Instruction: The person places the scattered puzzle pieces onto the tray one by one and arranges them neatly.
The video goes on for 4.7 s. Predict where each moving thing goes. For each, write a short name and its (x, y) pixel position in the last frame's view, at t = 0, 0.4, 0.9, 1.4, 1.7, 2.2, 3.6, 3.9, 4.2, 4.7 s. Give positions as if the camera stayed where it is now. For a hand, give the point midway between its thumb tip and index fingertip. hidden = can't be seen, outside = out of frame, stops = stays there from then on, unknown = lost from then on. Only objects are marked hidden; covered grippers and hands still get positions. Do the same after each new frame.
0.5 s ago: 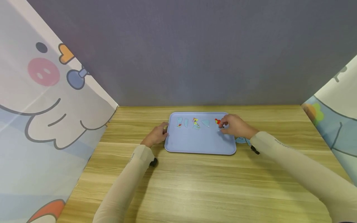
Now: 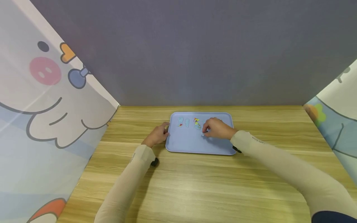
small light blue puzzle piece: (204, 134) (188, 137) hidden hidden hidden (182, 138) stops
right hand: (204, 136) (189, 139) (181, 140) (181, 140) (182, 140) (193, 133) (243, 134) (249, 143) stops

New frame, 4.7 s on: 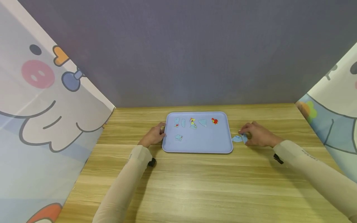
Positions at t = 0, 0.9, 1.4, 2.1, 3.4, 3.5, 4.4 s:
long blue puzzle piece with white end: (245, 138) (243, 129) (240, 123) (210, 137) (191, 137) (193, 136) (190, 138)
right hand: (246, 140) (244, 132) (241, 127) (210, 141) (189, 142) (190, 140) (212, 130)

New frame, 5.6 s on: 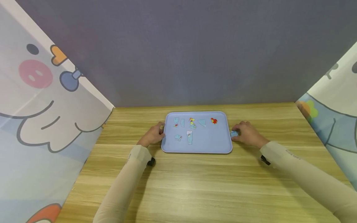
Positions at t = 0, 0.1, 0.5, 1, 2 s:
wide light blue puzzle piece: (234, 133) (234, 133) (235, 133) (236, 131) (208, 136)
right hand: (235, 137) (235, 136) (235, 135) (235, 133) (207, 140)

